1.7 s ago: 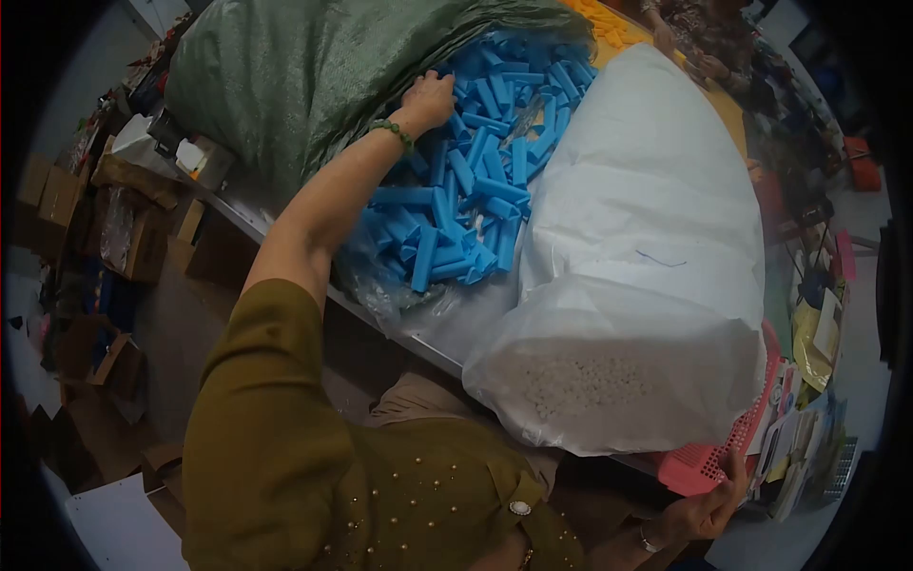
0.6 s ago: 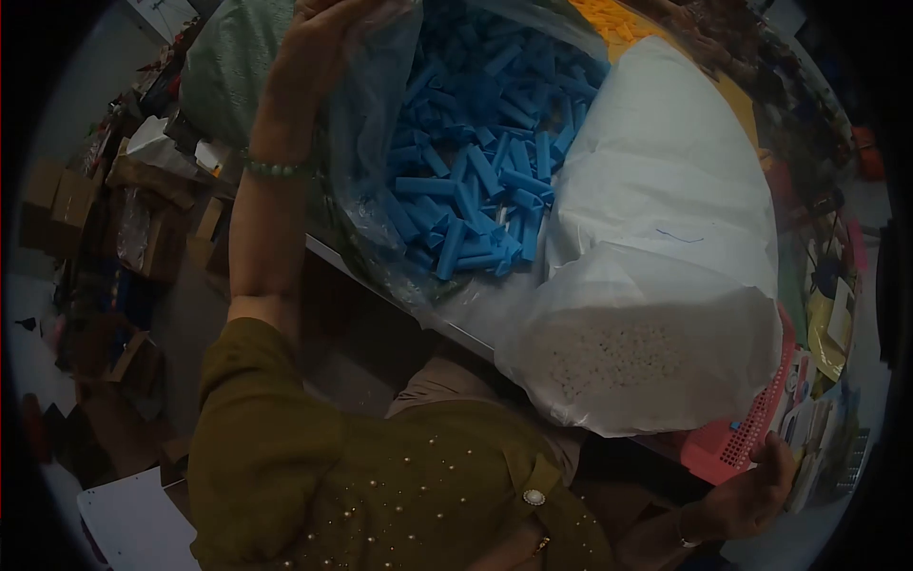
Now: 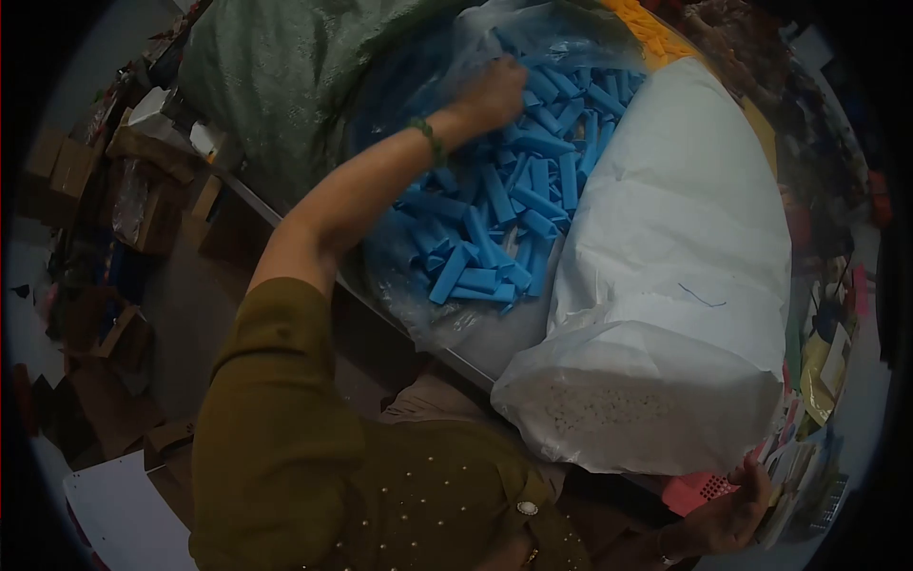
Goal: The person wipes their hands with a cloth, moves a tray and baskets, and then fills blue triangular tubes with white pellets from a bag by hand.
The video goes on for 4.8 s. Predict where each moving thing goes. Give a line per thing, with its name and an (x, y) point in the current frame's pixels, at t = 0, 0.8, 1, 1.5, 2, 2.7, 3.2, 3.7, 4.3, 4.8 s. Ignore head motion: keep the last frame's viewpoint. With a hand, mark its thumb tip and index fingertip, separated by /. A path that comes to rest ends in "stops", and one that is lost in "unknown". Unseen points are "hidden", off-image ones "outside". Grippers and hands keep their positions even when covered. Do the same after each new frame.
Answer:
green sack of blue tubes with clear liner: (414, 143) (431, 142) (410, 152) (407, 186) stops
white bag of pellets: (663, 293) (663, 293) (663, 293) (663, 293) (663, 293) (663, 293) (645, 321) (643, 334) (650, 341) (649, 351)
blue triangular tube: hidden hidden hidden hidden (479, 380) (508, 436) (612, 379) (595, 358) (590, 351) (602, 379)
left hand: (525, 81)/(534, 64) (492, 99)/(479, 85) (450, 56)/(445, 45) (449, 103)/(453, 89) (454, 375)/(474, 375) (510, 453)/(508, 422) (527, 377)/(537, 340) (539, 386)/(550, 347) (550, 385)/(566, 323) (543, 397)/(544, 330)
right hand: (748, 530)/(759, 476) (722, 538)/(728, 508) (721, 529)/(725, 498) (610, 533)/(617, 488) (505, 482)/(505, 467) (541, 481)/(560, 469) (618, 394)/(622, 385) (595, 375)/(606, 356) (590, 364)/(599, 344) (602, 393)/(611, 372)

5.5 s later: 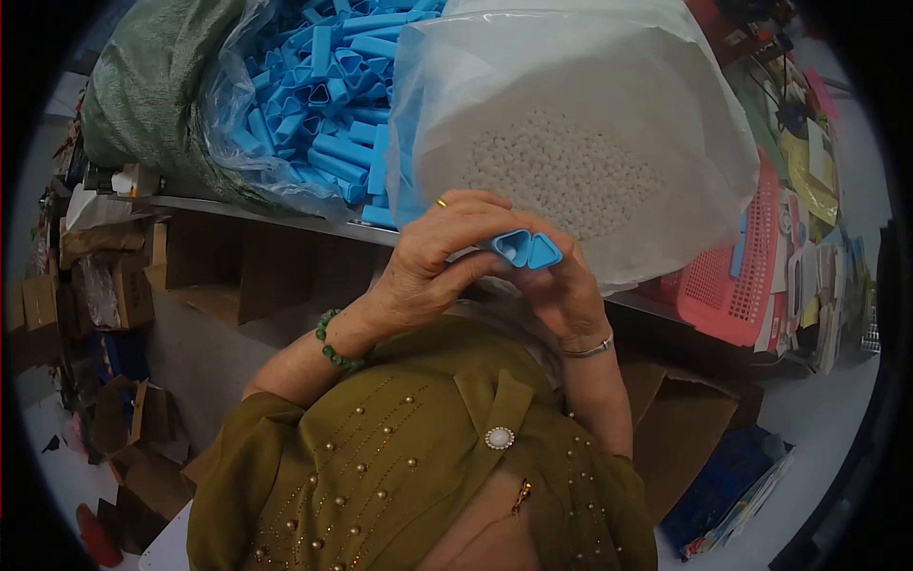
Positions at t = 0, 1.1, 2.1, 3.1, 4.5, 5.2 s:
white bag of pellets: (573, 136) (573, 136) (574, 124) (575, 125) (560, 123) (560, 123)
blue triangular tube: hidden (372, 144) (540, 187) hidden (501, 211) (521, 256)
left hand: (500, 265)/(521, 226) (387, 179)/(366, 152) (400, 160)/(417, 138) (425, 143)/(450, 129) (473, 232)/(469, 166) (511, 267)/(530, 240)
right hand: (565, 236)/(495, 217) (710, 262)/(728, 243) (551, 197)/(556, 187) (495, 163)/(494, 142) (501, 226)/(495, 185) (523, 258)/(488, 216)

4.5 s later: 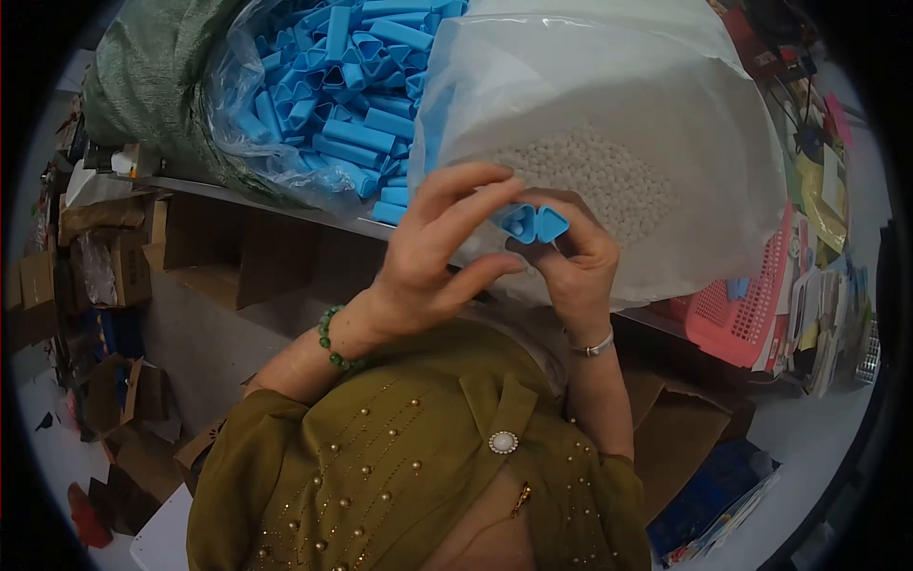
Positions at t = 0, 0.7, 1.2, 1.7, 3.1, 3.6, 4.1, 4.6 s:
blue triangular tube: (525, 224) (544, 276) hidden hidden hidden hidden hidden hidden
blue triangular tube: hidden hidden (304, 113) (431, 215) (526, 165) (534, 203) (531, 268) (599, 302)
left hand: (498, 249)/(502, 181) (532, 286)/(555, 260) (339, 140)/(353, 126) (408, 241)/(401, 205) (450, 151)/(476, 137) (466, 231)/(449, 158) (521, 284)/(550, 248) (508, 284)/(538, 239)
right hand: (523, 239)/(522, 197) (548, 281)/(513, 230) (753, 299)/(776, 290) (526, 269)/(530, 234) (546, 167)/(545, 163) (531, 220)/(523, 183) (565, 274)/(527, 232) (628, 338)/(614, 261)

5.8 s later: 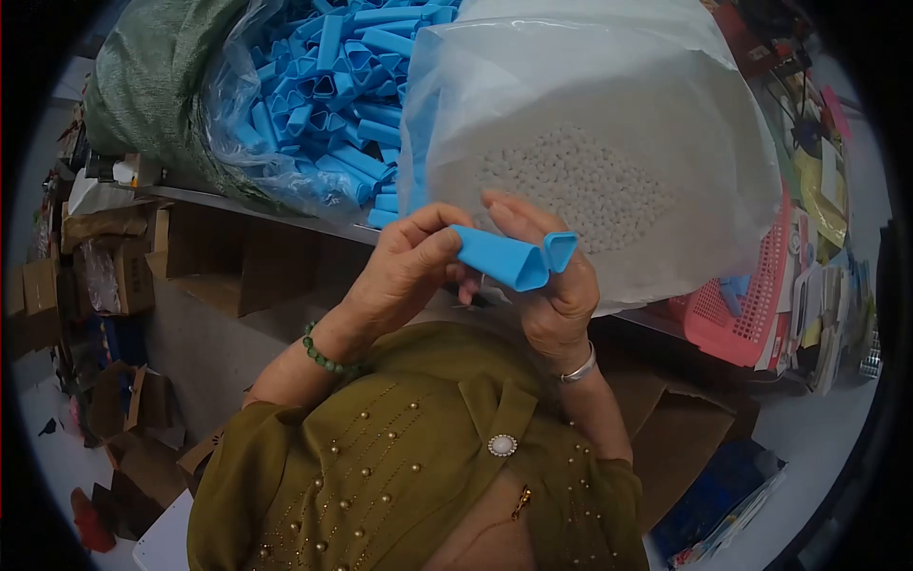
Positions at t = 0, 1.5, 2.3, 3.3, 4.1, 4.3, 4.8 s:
blue triangular tube: (502, 257) (517, 168) (531, 269) hidden hidden hidden hidden
blue triangular tube: hidden hidden hidden (366, 137) (478, 222) (536, 205) (510, 179)
left hand: (449, 237)/(464, 218) (430, 155)/(452, 143) (518, 285)/(546, 249) (327, 156)/(339, 132) (461, 221)/(481, 197) (385, 177)/(374, 139) (442, 157)/(461, 155)
right hand: (499, 261)/(498, 217) (521, 177)/(517, 168) (554, 266)/(518, 231) (674, 311)/(693, 288) (474, 249)/(475, 242) (553, 205)/(550, 194) (521, 181)/(521, 170)

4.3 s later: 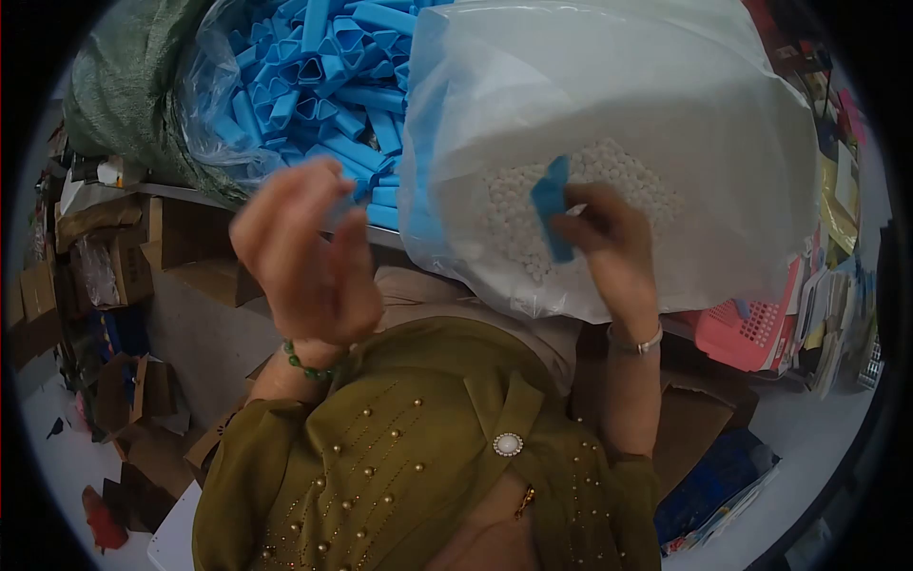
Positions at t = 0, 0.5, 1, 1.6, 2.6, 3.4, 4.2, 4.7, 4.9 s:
blue triangular tube: (553, 210) (522, 173) (515, 171) hidden (514, 180) (537, 263) (756, 374) hidden hidden
blue triangular tube: hidden hidden hidden hidden hidden hidden hidden (326, 44) (274, 97)
left hand: (380, 198)/(363, 155) (448, 155)/(469, 149) (438, 150)/(469, 154) (432, 135)/(461, 123) (423, 172)/(455, 173) (519, 288)/(546, 239) (369, 181)/(361, 136) (332, 53)/(326, 38) (255, 124)/(262, 112)
right hand: (572, 212)/(569, 198) (535, 175)/(535, 164) (513, 189)/(519, 158) (518, 159)/(519, 138) (535, 190)/(531, 176) (544, 276)/(546, 235) (754, 401)/(767, 340) (660, 335)/(677, 317) (555, 330)/(567, 304)

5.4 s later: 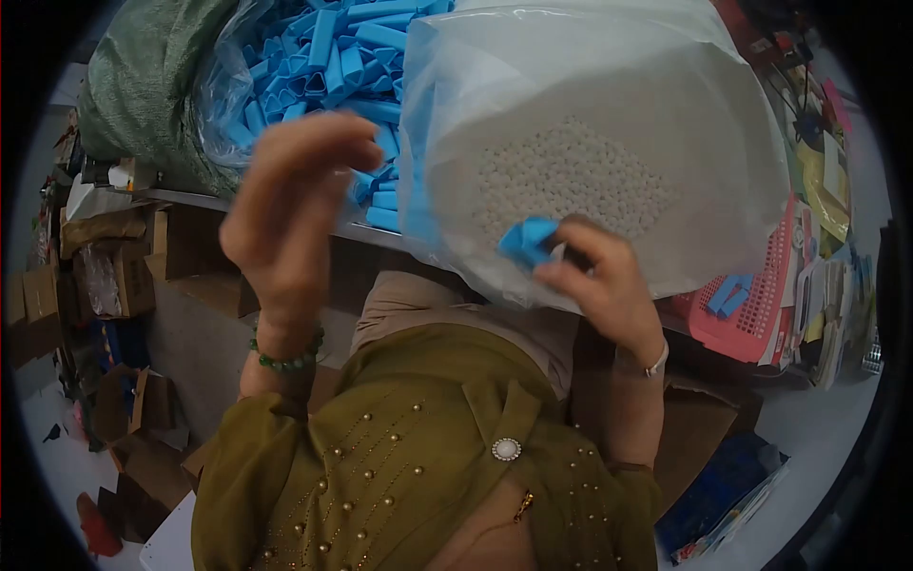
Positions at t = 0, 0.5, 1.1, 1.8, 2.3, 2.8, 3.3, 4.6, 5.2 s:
blue triangular tube: (529, 243) (507, 168) (546, 159) (527, 214) (554, 270) (731, 348) hidden hidden hidden
blue triangular tube: hidden hidden hidden hidden hidden hidden (298, 85) (516, 161) hidden
left hand: (384, 192)/(404, 162) (450, 153)/(473, 145) (448, 151)/(472, 149) (495, 238)/(510, 183) (529, 282)/(560, 250) (397, 161)/(396, 118) (283, 109)/(271, 84) (439, 154)/(466, 158) (445, 140)/(467, 132)
right hand: (548, 271)/(553, 249) (522, 160)/(516, 151) (549, 166)/(549, 148) (521, 232)/(522, 189) (579, 272)/(522, 228) (733, 379)/(740, 295) (677, 284)/(689, 265) (507, 172)/(510, 156) (514, 154)/(506, 138)

